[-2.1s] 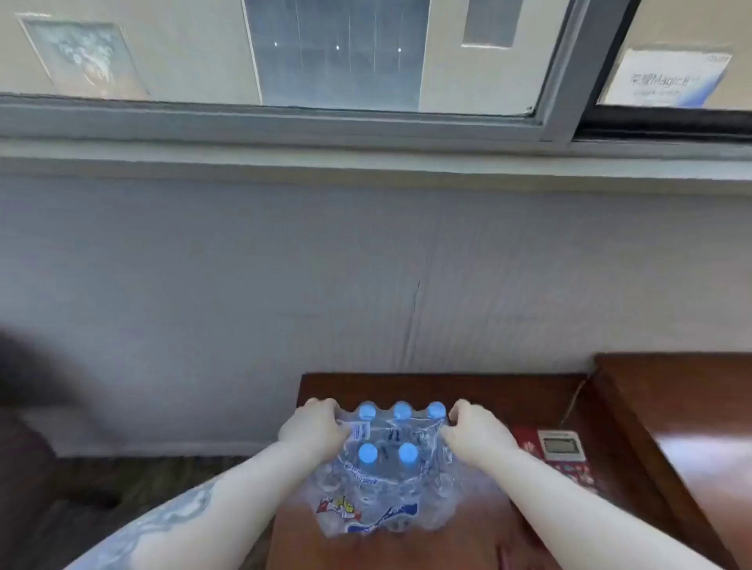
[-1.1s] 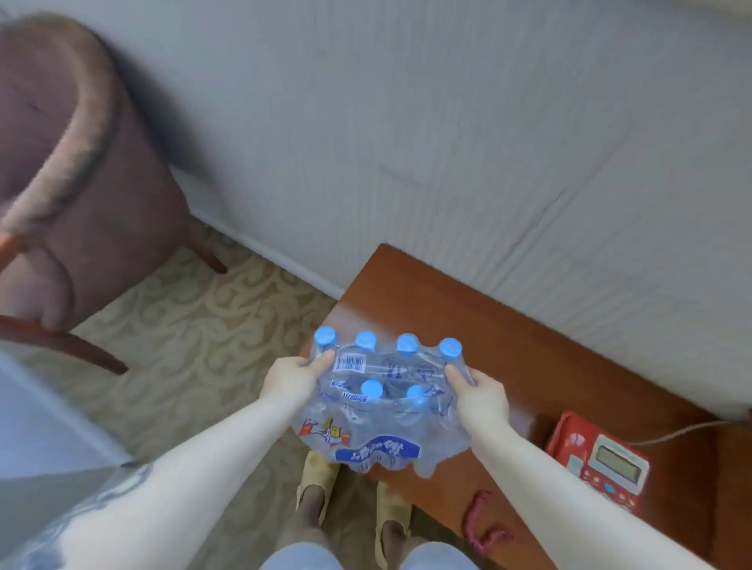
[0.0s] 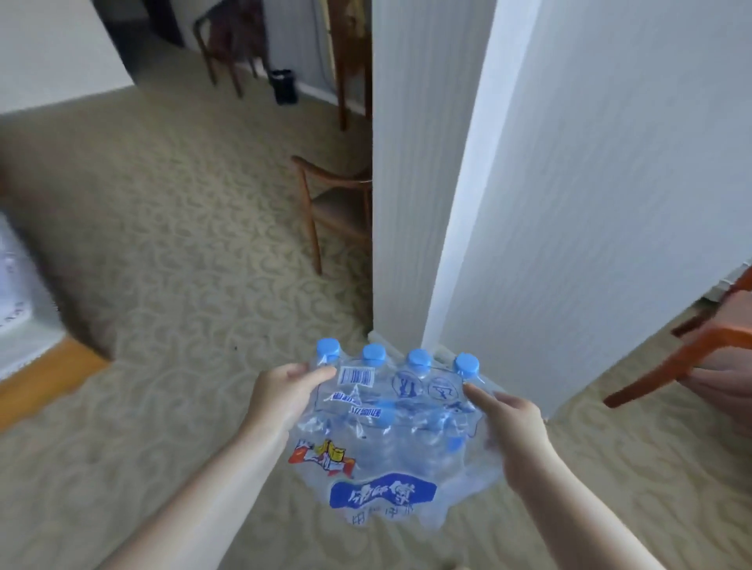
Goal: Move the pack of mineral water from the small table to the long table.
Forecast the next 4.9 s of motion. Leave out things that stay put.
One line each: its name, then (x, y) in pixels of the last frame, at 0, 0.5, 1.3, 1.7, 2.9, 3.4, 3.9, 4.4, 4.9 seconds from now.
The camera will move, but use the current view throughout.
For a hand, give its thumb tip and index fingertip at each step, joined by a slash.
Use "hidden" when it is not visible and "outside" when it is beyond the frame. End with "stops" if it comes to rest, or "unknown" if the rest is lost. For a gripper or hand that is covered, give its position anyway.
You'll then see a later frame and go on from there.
shrink-wrapped pack of water bottles: (394, 435) (296, 288) (211, 159) (211, 120) (248, 49) (274, 32) (309, 22) (328, 11) outside
left hand: (337, 369)/(327, 378) (236, 260)/(224, 268) (170, 139)/(163, 142) (174, 99)/(170, 103) (234, 38)/(231, 37) (265, 19)/(265, 22) (301, 11)/(300, 14) (321, 2)/(320, 6) outside
right hand: (467, 386)/(467, 400) (337, 241)/(339, 254) (243, 133)/(247, 140) (234, 94)/(249, 114) (273, 42)/(275, 48) (297, 31)/(297, 39) (330, 19)/(331, 29) (347, 10)/(346, 15) outside/(370, 1)

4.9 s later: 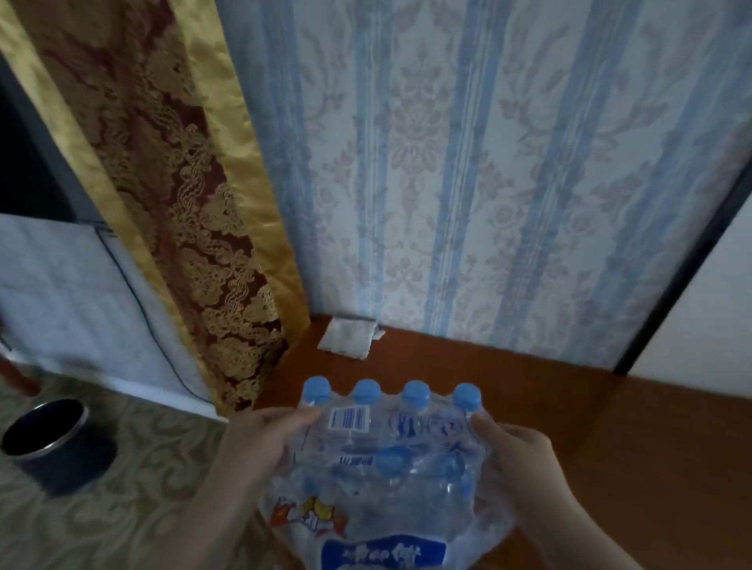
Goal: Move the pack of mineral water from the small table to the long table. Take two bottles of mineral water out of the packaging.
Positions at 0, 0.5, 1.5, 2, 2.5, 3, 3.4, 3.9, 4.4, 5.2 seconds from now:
shrink-wrapped pack of water bottles: (390, 479) (372, 388) (364, 376) (361, 397) (355, 401) stops
water bottle with blue cap: hidden hidden (341, 313) (334, 327) (326, 320) (317, 312) (317, 312) (310, 313) (308, 315) (314, 318)
water bottle with blue cap: hidden hidden (407, 376) (404, 389) (401, 383) (392, 398) (384, 409) (384, 399) (375, 388) (379, 392)
left hand: (325, 405)/(320, 416) (327, 327)/(324, 339) (317, 322)/(309, 332) (315, 341)/(310, 316) (361, 376)/(360, 383) (353, 388)/(364, 368) (350, 378)/(346, 362) (355, 379)/(356, 362) (350, 390)/(349, 368) (342, 387)/(345, 369)
right hand: (467, 419)/(465, 446) (432, 343)/(432, 364) (424, 343)/(418, 358) (424, 358)/(421, 370) (390, 378)/(401, 357) (393, 367)/(401, 366) (412, 378)/(424, 383) (377, 381)/(388, 361) (352, 375)/(376, 370) (370, 386)/(370, 360)

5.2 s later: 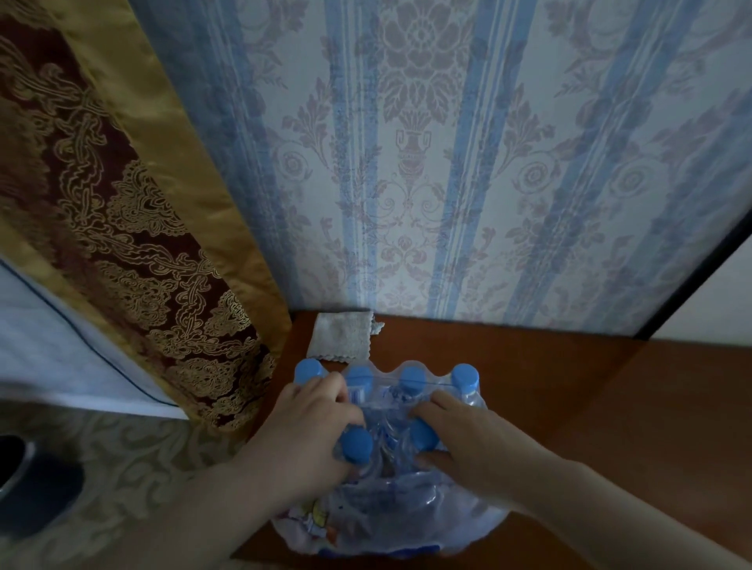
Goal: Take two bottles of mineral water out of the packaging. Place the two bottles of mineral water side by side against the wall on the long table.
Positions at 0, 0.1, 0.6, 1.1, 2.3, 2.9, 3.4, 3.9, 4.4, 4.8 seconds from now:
water bottle with blue cap: (357, 464) (368, 463) (411, 499) outside hidden hidden hidden outside outside outside
water bottle with blue cap: (422, 456) (423, 455) (425, 467) (422, 467) (626, 481) outside outside outside outside outside
left hand: (373, 463)/(370, 431) (372, 456)/(367, 427) (400, 476)/(354, 449) (398, 444)/(360, 428) (582, 297)/(475, 309) outside outside outside outside outside
right hand: (409, 449)/(398, 406) (409, 449)/(401, 410) (403, 466)/(417, 432) (399, 429)/(435, 416) (668, 283)/outside outside outside outside outside outside

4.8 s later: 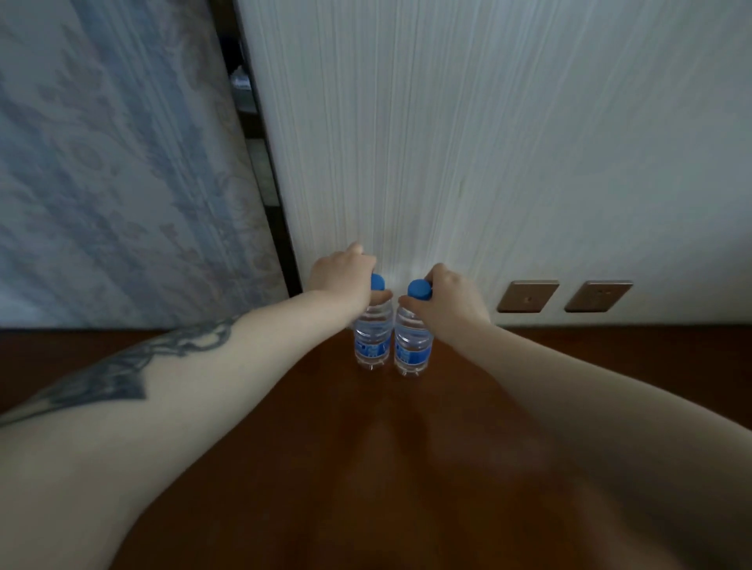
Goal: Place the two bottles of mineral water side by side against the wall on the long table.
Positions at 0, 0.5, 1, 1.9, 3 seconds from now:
water bottle with blue cap: (374, 327) (373, 306) stops
water bottle with blue cap: (414, 330) (407, 306) stops
left hand: (390, 290)/(365, 280) (389, 267)/(366, 263) (383, 289)/(377, 267) (387, 293)/(371, 264) (381, 299)/(355, 252)
right hand: (403, 294)/(427, 287) (398, 274)/(417, 260) (398, 283)/(420, 270) (403, 288)/(418, 268) (410, 297)/(427, 263)

